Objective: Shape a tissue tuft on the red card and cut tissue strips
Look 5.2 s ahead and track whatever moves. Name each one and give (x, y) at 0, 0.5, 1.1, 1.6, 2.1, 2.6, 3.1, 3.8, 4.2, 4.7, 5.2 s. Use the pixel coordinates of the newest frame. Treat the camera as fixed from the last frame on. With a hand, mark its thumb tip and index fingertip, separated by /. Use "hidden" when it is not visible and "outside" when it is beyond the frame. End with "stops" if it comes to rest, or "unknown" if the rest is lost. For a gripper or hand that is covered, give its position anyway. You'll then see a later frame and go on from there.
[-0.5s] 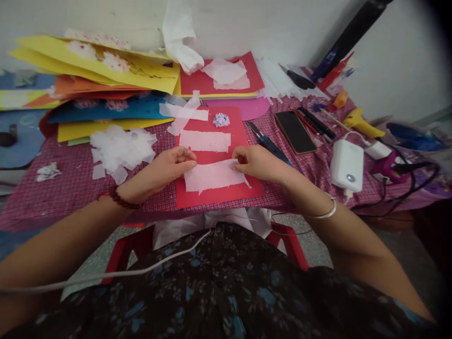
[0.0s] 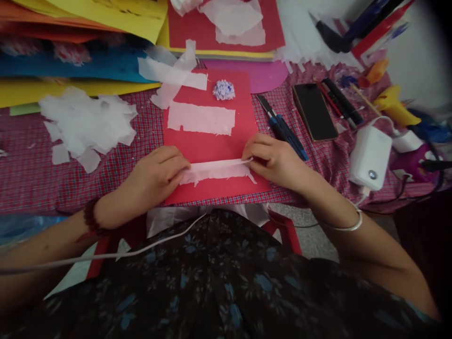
wide white tissue strip with frayed edge: (217, 170) (216, 171) (218, 172) (216, 169) (210, 171) (207, 171) (199, 174) (194, 168) (195, 169) (193, 166) (198, 170)
blue and black utility knife: (284, 130) (284, 130) (284, 130) (284, 130) (284, 130) (284, 130) (284, 130) (284, 130) (287, 129) (283, 213) (270, 235)
left hand: (185, 170)/(190, 170) (180, 184)/(193, 186) (197, 175)/(197, 170) (200, 177)/(204, 170) (194, 162)/(175, 166) (182, 168)/(183, 158) (181, 166)/(184, 164) (210, 193)/(217, 178) (211, 203)/(217, 189) (209, 191)/(212, 196) (205, 199)/(205, 199)
right hand: (249, 159)/(243, 165) (255, 163)/(245, 173) (239, 169)/(237, 160) (237, 167)/(242, 167) (237, 171)/(237, 165) (236, 174)/(237, 166) (227, 176)/(223, 176) (263, 152)/(256, 150) (294, 143)/(294, 125) (294, 226)/(281, 218) (280, 247)/(271, 241)

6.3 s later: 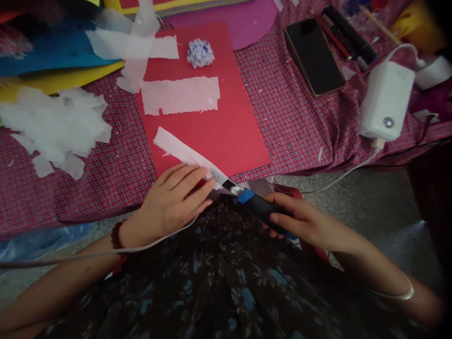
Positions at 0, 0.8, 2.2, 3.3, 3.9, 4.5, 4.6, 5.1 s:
wide white tissue strip with frayed edge: (191, 156) (189, 158) (195, 160) (199, 162) (211, 143) (208, 157) (212, 156) (216, 154)
blue and black utility knife: (260, 206) (264, 195) (254, 185) (261, 187) (302, 175) (289, 144) (286, 140) (281, 138)
left hand: (208, 199)/(214, 184) (208, 200)/(218, 184) (200, 196)/(206, 174) (175, 144)/(164, 144) (176, 161)/(185, 158) (196, 167)/(198, 165) (205, 159)/(203, 159) (206, 160)/(206, 158)
right hand: (267, 216)/(261, 216) (279, 207)/(273, 212) (264, 195)/(265, 201) (273, 202)/(264, 191) (308, 194)/(295, 184) (300, 159)/(297, 142) (298, 153)/(295, 135) (294, 149)/(291, 130)

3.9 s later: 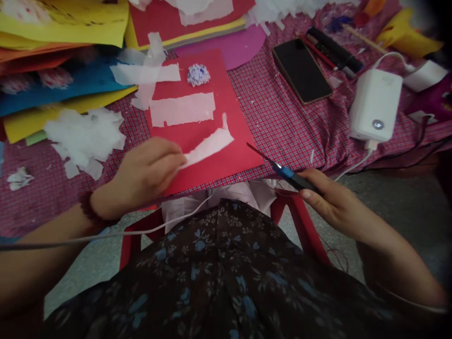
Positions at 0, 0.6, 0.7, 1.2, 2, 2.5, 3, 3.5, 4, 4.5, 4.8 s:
wide white tissue strip with frayed edge: (206, 148) (204, 160) (208, 159) (212, 158) (210, 156) (222, 153) (218, 156) (193, 165) (192, 163) (221, 155) (218, 157)
blue and black utility knife: (288, 175) (279, 148) (278, 145) (274, 145) (271, 153) (272, 144) (270, 146) (263, 148) (248, 155) (246, 156) (245, 157)
left hand: (176, 163)/(184, 161) (192, 168)/(195, 167) (201, 162)/(200, 162) (204, 163)/(203, 162) (206, 161)/(213, 152) (220, 151)/(219, 151) (208, 156)/(208, 161) (221, 176)/(221, 185) (221, 174)/(224, 170) (218, 194)/(225, 153) (218, 195)/(221, 148)
right hand: (297, 194)/(287, 185) (291, 161)/(287, 146) (289, 156)/(285, 140) (285, 153)/(281, 135) (284, 158)/(275, 142) (286, 151)/(279, 135) (283, 152)/(276, 139) (277, 153)/(268, 139) (265, 155)/(254, 144) (265, 158)/(250, 147) (263, 160)/(248, 149)

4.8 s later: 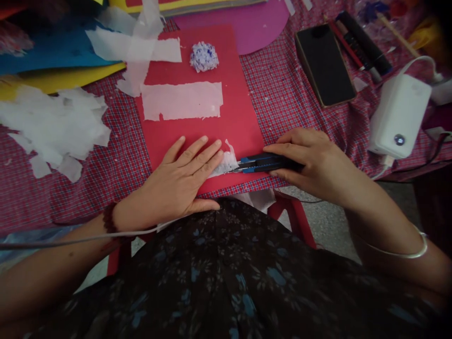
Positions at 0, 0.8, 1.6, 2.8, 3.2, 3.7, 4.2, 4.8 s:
wide white tissue strip with frayed edge: (223, 163) (202, 174) (202, 174) (201, 174) (201, 178) (201, 183) (203, 180) (202, 179)
blue and black utility knife: (253, 164) (262, 170) (242, 175) (231, 177) (228, 188) (235, 189) (235, 194) (232, 189)
left hand: (221, 206)/(228, 153) (213, 157)/(222, 139) (213, 158)/(222, 134) (200, 166)/(212, 139) (199, 164)/(210, 138) (205, 174)/(214, 142) (209, 169)/(220, 140) (207, 171)/(219, 140)
right hand: (273, 169)/(258, 155) (276, 176)/(263, 159) (260, 181)/(243, 166) (248, 180)/(231, 166) (247, 193)/(232, 177) (254, 194)/(240, 178) (254, 203)/(242, 186) (250, 197)/(239, 181)

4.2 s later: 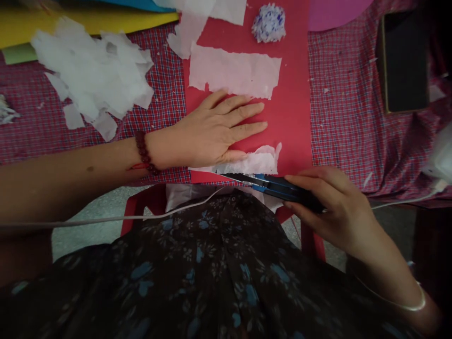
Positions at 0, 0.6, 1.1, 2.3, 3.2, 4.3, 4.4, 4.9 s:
wide white tissue strip with frayed edge: (237, 165) (237, 163) (235, 161) (232, 157) (232, 157) (231, 155) (230, 154) (207, 60)
blue and black utility knife: (268, 186) (266, 180) (272, 179) (243, 171) (231, 171) (312, 122) (320, 118) (326, 120)
left hand: (247, 155)/(264, 126) (249, 156)/(263, 125) (250, 146)/(261, 126) (236, 151)/(254, 125) (235, 154)/(254, 126) (212, 159)/(215, 146) (212, 158)/(213, 153) (231, 50)/(224, 42)
right hand: (287, 199)/(282, 179) (284, 192)/(280, 173) (288, 190)/(286, 172) (259, 184)/(250, 163) (250, 184)/(242, 163) (323, 145)/(323, 128) (328, 144)/(327, 128) (338, 148)/(337, 130)

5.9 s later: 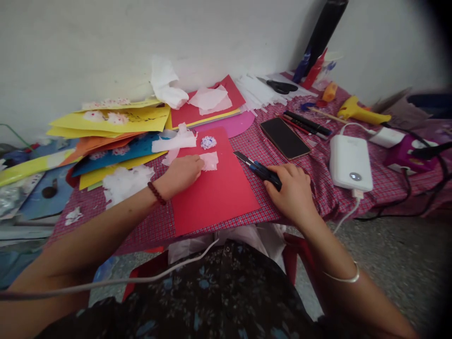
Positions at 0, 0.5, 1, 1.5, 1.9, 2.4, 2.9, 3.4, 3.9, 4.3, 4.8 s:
rectangular white tissue strip: (206, 162) (213, 203) (202, 211) (203, 207) (204, 206) (202, 207) (204, 207) (204, 205) (204, 207) (204, 207) (209, 205)
left hand: (197, 169)/(197, 173) (201, 213)/(202, 211) (187, 238)/(192, 223) (183, 219)/(186, 212) (180, 213)/(182, 206) (181, 212)/(181, 198) (183, 211)/(184, 199) (208, 233)/(207, 204) (225, 246)/(219, 204) (197, 251)/(196, 215) (204, 209)/(207, 199)
right hand: (267, 181)/(266, 169) (220, 212)/(211, 206) (224, 213)/(221, 216) (224, 200)/(217, 192) (230, 201)/(223, 189) (230, 199)/(224, 187) (230, 199)/(224, 187) (229, 199)/(222, 187) (230, 200)/(222, 188) (228, 200)/(221, 188) (232, 203)/(218, 190)

